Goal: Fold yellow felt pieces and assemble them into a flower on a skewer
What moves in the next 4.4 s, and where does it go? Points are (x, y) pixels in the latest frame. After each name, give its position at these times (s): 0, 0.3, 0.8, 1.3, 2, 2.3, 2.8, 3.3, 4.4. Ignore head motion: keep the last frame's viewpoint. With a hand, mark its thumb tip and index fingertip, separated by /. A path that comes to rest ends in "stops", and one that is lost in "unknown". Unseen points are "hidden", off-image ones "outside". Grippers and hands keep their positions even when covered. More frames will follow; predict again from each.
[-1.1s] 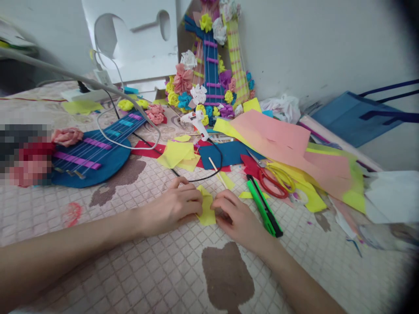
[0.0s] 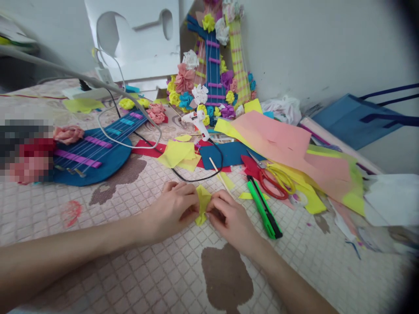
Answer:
right hand: (212, 214)/(209, 216) (211, 214)/(209, 216) (211, 214)/(210, 215) (212, 216)/(211, 216) (211, 215)/(210, 215) (211, 213)/(210, 214) (211, 213)/(209, 213) (210, 215)/(207, 213) (217, 221)/(213, 225)

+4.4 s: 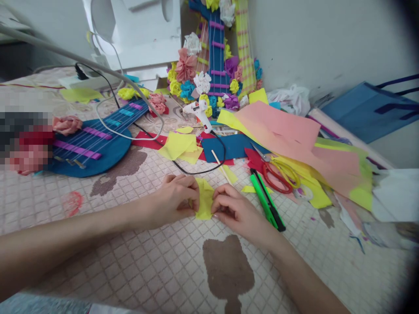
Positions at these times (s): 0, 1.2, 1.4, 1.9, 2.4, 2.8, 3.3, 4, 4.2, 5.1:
left hand: (193, 210)/(194, 214) (193, 202)/(194, 205) (193, 202)/(194, 206) (193, 202)/(194, 206) (194, 209)/(193, 211) (194, 205)/(193, 208) (193, 203)/(193, 207) (193, 202)/(196, 204) (195, 203)/(199, 207) (195, 206)/(195, 207)
right hand: (218, 214)/(215, 217) (212, 208)/(211, 209) (211, 208)/(210, 208) (212, 207)/(209, 208) (216, 214)/(214, 216) (214, 210)/(211, 211) (213, 208)/(210, 210) (212, 208)/(211, 209) (212, 208)/(207, 209) (208, 211)/(207, 209)

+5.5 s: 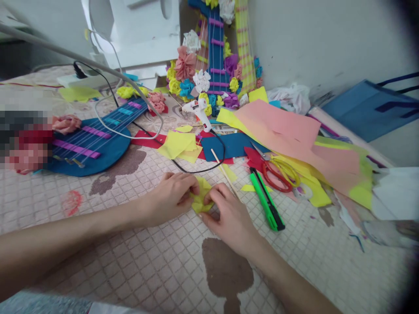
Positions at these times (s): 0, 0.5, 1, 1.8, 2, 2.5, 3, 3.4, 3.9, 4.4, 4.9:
small yellow felt piece: (201, 197) (203, 197) (202, 196) (201, 194) (200, 195) (202, 198) (201, 202) (200, 203) (200, 203) (192, 202) (204, 194)
left hand: (189, 197)/(195, 197) (196, 205)/(196, 198) (187, 194)/(195, 193) (185, 193)/(192, 182) (187, 192)/(196, 184) (189, 190)/(204, 183) (192, 191)/(205, 193) (190, 190)/(200, 196) (188, 188)/(199, 194) (195, 188)/(193, 193) (188, 186)/(195, 181)
right hand: (204, 212)/(208, 207) (218, 205)/(212, 203) (218, 213)/(211, 206) (218, 196)/(214, 186) (216, 197)/(208, 188) (220, 191)/(214, 182) (218, 189)/(212, 181) (213, 187)/(211, 186) (214, 186)/(213, 187) (210, 190)/(211, 188) (219, 186)/(220, 185)

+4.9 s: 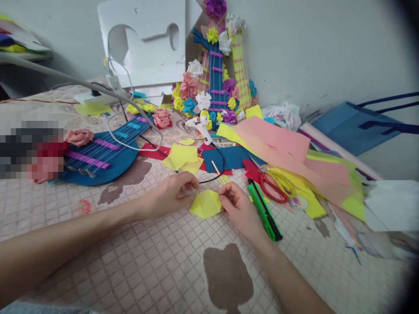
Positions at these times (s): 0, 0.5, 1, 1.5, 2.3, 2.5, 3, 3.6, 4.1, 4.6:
left hand: (191, 196)/(197, 192) (193, 210)/(201, 206) (195, 203)/(196, 207) (193, 204)/(198, 204) (191, 205)/(193, 208) (191, 204)/(192, 208) (192, 204)/(192, 207) (190, 203)/(190, 207) (190, 203)/(196, 201) (200, 204)/(195, 203)
right hand: (220, 196)/(221, 196) (223, 196)/(226, 195) (227, 213)/(222, 204) (221, 211)/(218, 213) (218, 211)/(217, 213) (217, 210)/(218, 213) (218, 208)/(219, 212) (218, 208)/(218, 212) (219, 210)/(215, 209) (214, 207)/(215, 208)

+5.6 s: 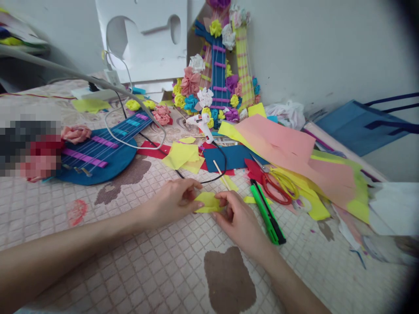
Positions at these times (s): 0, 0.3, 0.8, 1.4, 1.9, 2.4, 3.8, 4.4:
small yellow felt piece: (208, 202) (207, 205) (208, 190) (207, 198) (209, 203) stops
left hand: (200, 204)/(201, 192) (194, 203)/(199, 203) (207, 202)/(199, 203) (192, 192)/(199, 188) (197, 199)/(194, 204) stops
right hand: (219, 213)/(216, 200) (219, 212)/(216, 200) (207, 219)/(211, 210) (224, 210)/(215, 211) (220, 208)/(219, 202) (220, 213)/(217, 215) (219, 210)/(219, 215) (218, 209)/(219, 214)

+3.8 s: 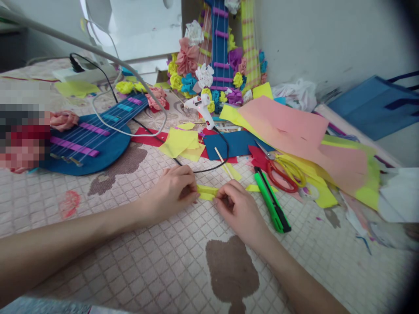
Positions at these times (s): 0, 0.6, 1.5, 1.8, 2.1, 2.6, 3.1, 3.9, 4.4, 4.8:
left hand: (196, 193)/(194, 196) (195, 191)/(192, 195) (192, 191)/(203, 188) (192, 191)/(203, 191) (197, 191)/(203, 191) (193, 190)/(201, 191) (199, 194)/(198, 193) (196, 183)/(195, 187) stops
right hand: (220, 199)/(221, 204) (219, 198)/(221, 203) (220, 199)/(215, 194) (220, 199)/(213, 193) (214, 196)/(215, 193) (219, 201)/(212, 196) (218, 197)/(212, 199) (220, 189)/(220, 195) stops

